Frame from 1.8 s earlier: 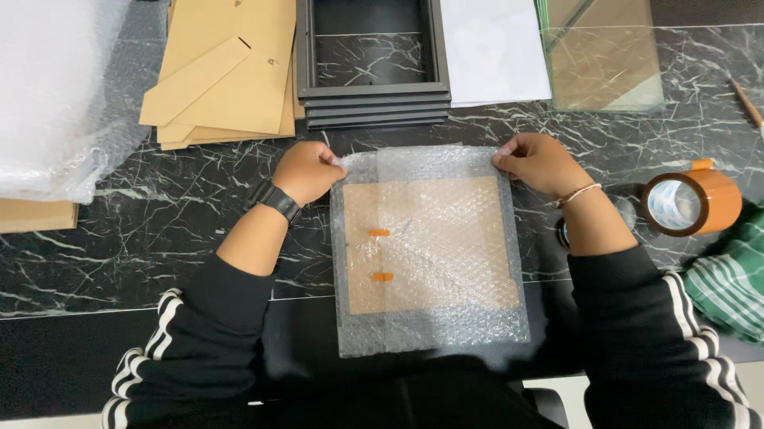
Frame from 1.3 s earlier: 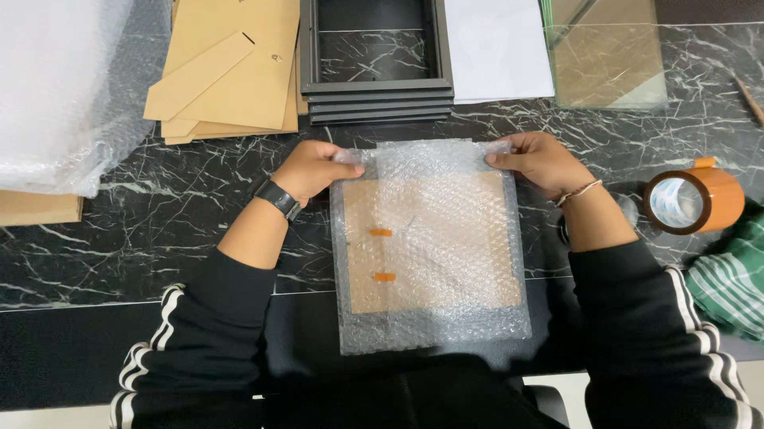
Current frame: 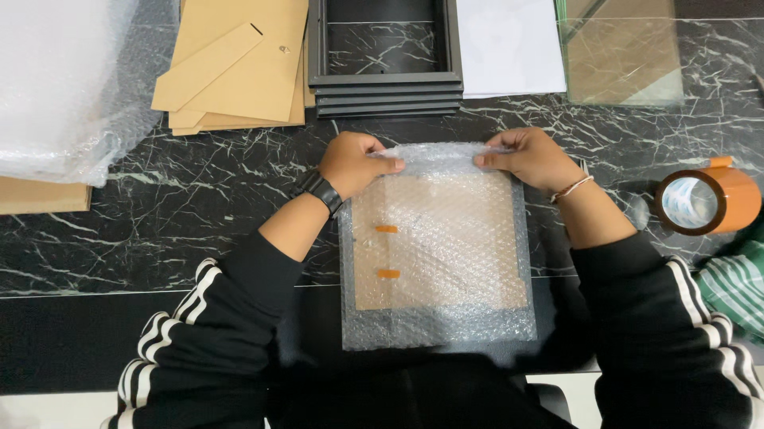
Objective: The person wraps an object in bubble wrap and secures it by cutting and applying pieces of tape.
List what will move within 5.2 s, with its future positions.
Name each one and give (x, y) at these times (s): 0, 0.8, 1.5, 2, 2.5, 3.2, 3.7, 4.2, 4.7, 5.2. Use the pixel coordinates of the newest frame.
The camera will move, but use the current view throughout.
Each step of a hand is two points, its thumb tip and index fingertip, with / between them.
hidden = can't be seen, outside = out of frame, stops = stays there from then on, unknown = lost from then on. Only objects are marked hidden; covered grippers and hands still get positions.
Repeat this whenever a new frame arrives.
roll of orange-brown tape: (708, 199) (708, 199) (708, 199) (708, 199) (708, 199) (708, 199) (707, 201) (695, 191) (566, 186) (518, 179)
left hand: (398, 167)/(388, 158) (389, 169)/(398, 163) (394, 180)/(398, 174) (430, 182)/(401, 175) (430, 192)/(429, 168) (440, 195)/(439, 176) (437, 184)/(439, 184) (461, 191)/(450, 190) (470, 180)/(479, 171) (497, 175)/(485, 166)
right hand: (476, 164)/(479, 152) (478, 167)/(472, 157) (475, 184)/(474, 174) (473, 184)/(477, 179) (476, 188)/(480, 163) (734, 164)/(762, 155) (705, 190)/(738, 188) (677, 193)/(713, 171) (557, 210)/(562, 163) (507, 204)/(509, 158)

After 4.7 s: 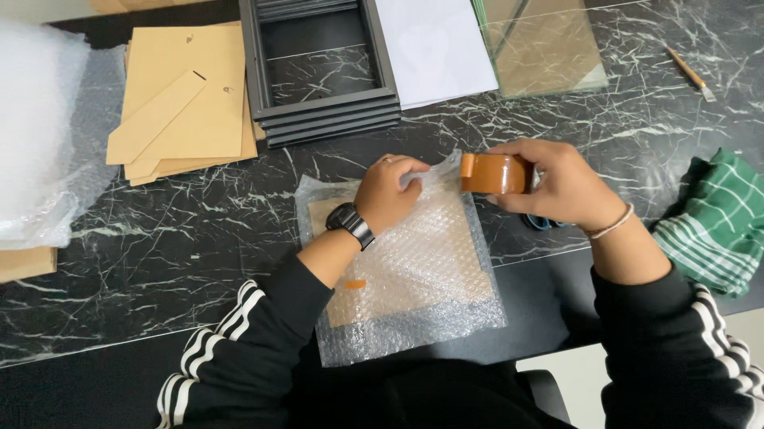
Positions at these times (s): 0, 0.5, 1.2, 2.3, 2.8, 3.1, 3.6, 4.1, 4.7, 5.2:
roll of orange-brown tape: (498, 174) (455, 175) (456, 174) (468, 190) stops
blue-handled scissors: (541, 220) (541, 220) (541, 220) (541, 220) (538, 193) (542, 196) (508, 191) stops
left hand: (419, 182)/(425, 173) (434, 173)/(426, 168) (421, 172)/(411, 170) (416, 173)/(405, 177) (418, 177)/(402, 178) (420, 173)/(413, 177) (424, 172)/(421, 172) (419, 174)/(414, 173) (413, 181)/(402, 181) (422, 176)/(408, 180)
right hand: (494, 198)/(489, 153) (446, 199)/(440, 157) (447, 200)/(440, 157) (554, 217)/(576, 212) (539, 219)/(561, 207) (547, 219)/(561, 207) (453, 208)/(472, 154) (481, 214)/(489, 159) (484, 211)/(487, 164) (493, 225)/(509, 153)

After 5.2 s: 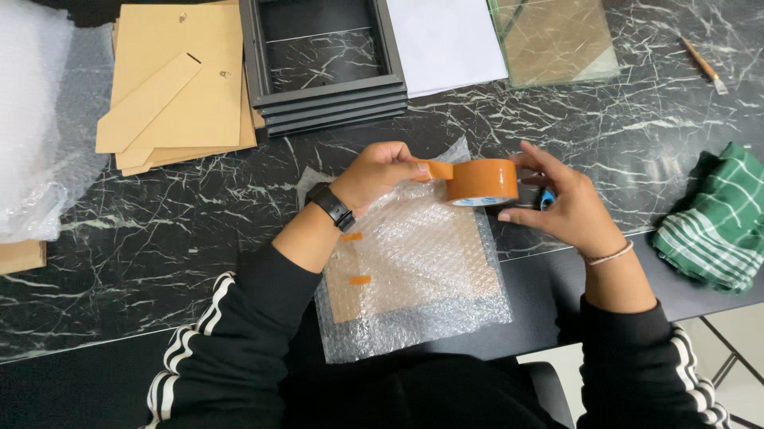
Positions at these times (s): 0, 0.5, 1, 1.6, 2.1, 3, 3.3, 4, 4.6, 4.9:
roll of orange-brown tape: (482, 182) (473, 182) (477, 182) (464, 185) (461, 183) (455, 182) (456, 182) (456, 182) (459, 184) (463, 181)
blue-handled scissors: (546, 197) (557, 199) (572, 201) (482, 200) (487, 189) (479, 191) (480, 190) (479, 184) (479, 180) (483, 175)
left hand: (431, 169)/(415, 173) (422, 168)/(421, 177) (420, 172)/(414, 178) (423, 178)/(420, 177) (416, 177)/(415, 176) (434, 184)/(428, 168) (443, 185)/(438, 170) (441, 184)/(433, 178) (424, 186)/(408, 181) (422, 183)/(421, 170)
right hand: (502, 220)/(521, 147) (564, 221)/(587, 210) (559, 217)/(576, 211) (453, 191)/(488, 188) (460, 185)/(496, 184) (460, 185)/(494, 187) (461, 185)/(495, 186) (464, 183)/(495, 183) (469, 185)/(501, 182) (466, 184)/(502, 178)

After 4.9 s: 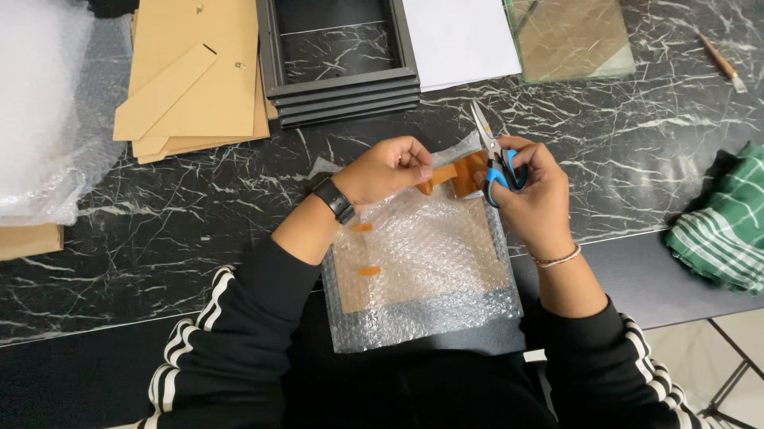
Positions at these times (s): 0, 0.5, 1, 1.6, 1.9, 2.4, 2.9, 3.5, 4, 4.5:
blue-handled scissors: (495, 155) (495, 156) (491, 160) (497, 157) (505, 156) (443, 245) (430, 220) (427, 220) (429, 224) (430, 230)
left hand: (431, 176)/(430, 163) (421, 179)/(416, 157) (422, 189)/(422, 178) (416, 180)/(420, 166) (415, 180)/(419, 162) (410, 186)/(411, 157) (411, 185)/(401, 163) (405, 185)/(398, 164) (398, 182)/(394, 166) (396, 170)/(397, 156)
right hand: (475, 177)/(512, 171) (479, 176)/(514, 171) (477, 179)/(509, 172) (482, 177)/(515, 173) (491, 182)/(526, 182) (438, 245)/(431, 266) (423, 214)/(420, 241) (418, 215)/(424, 243) (424, 212)/(423, 246) (431, 226)/(424, 258)

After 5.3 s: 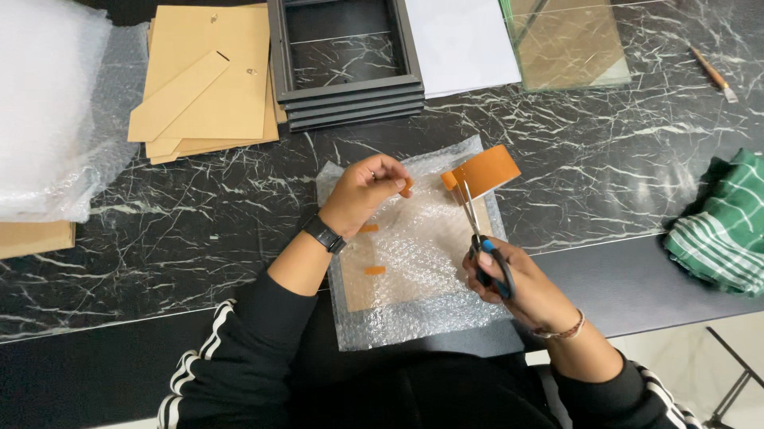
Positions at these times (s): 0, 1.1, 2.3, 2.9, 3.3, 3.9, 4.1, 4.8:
blue-handled scissors: (482, 243) (434, 223) (441, 219) (442, 219) (443, 218) (439, 218) (439, 219) (460, 221)
small cut piece of orange tape: (406, 187) (401, 177) (400, 172) (401, 179) (401, 177) (400, 179) (400, 180) (412, 190)
left hand: (406, 184)/(409, 171) (404, 176)/(411, 161) (404, 175)/(408, 156) (407, 178)/(410, 159) (408, 185)/(414, 166) (409, 199)/(417, 173) (410, 199)/(418, 173) (411, 196)/(400, 147)
right hand: (476, 252)/(468, 262) (423, 223)/(426, 243) (433, 221)/(436, 241) (434, 220)/(439, 241) (435, 219)/(442, 241) (431, 225)/(442, 243) (434, 226)/(445, 245) (454, 218)/(453, 242)

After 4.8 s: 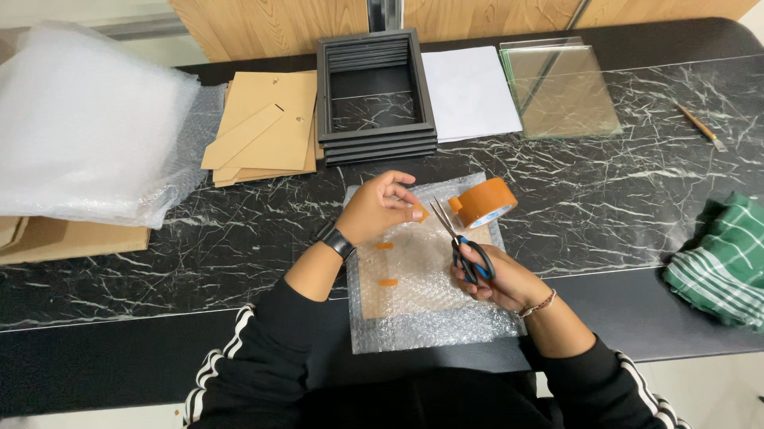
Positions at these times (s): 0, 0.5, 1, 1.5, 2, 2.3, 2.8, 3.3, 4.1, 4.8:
blue-handled scissors: (461, 242) (452, 248) (449, 251) (451, 252) (455, 253) (452, 253) (451, 249) (459, 258) (581, 218) (583, 213)
small cut piece of orange tape: (421, 214) (414, 212) (416, 216) (415, 218) (418, 218) (418, 219) (426, 215) (419, 214) (323, 237) (312, 263)
left hand: (420, 219)/(412, 181) (414, 210)/(415, 203) (415, 224)/(420, 207) (417, 224)/(418, 209) (418, 223)/(421, 209) (417, 226)/(423, 209) (420, 235)/(431, 209) (414, 215)/(425, 207) (321, 241)/(317, 241) (314, 266)/(304, 269)
right hand: (455, 238)/(456, 261) (447, 246)/(448, 267) (448, 256)/(452, 273) (450, 259)/(458, 272) (454, 260)/(461, 274) (450, 258)/(458, 272) (448, 252)/(456, 270) (454, 263)/(464, 276) (573, 231)/(595, 254) (468, 225)/(458, 186)

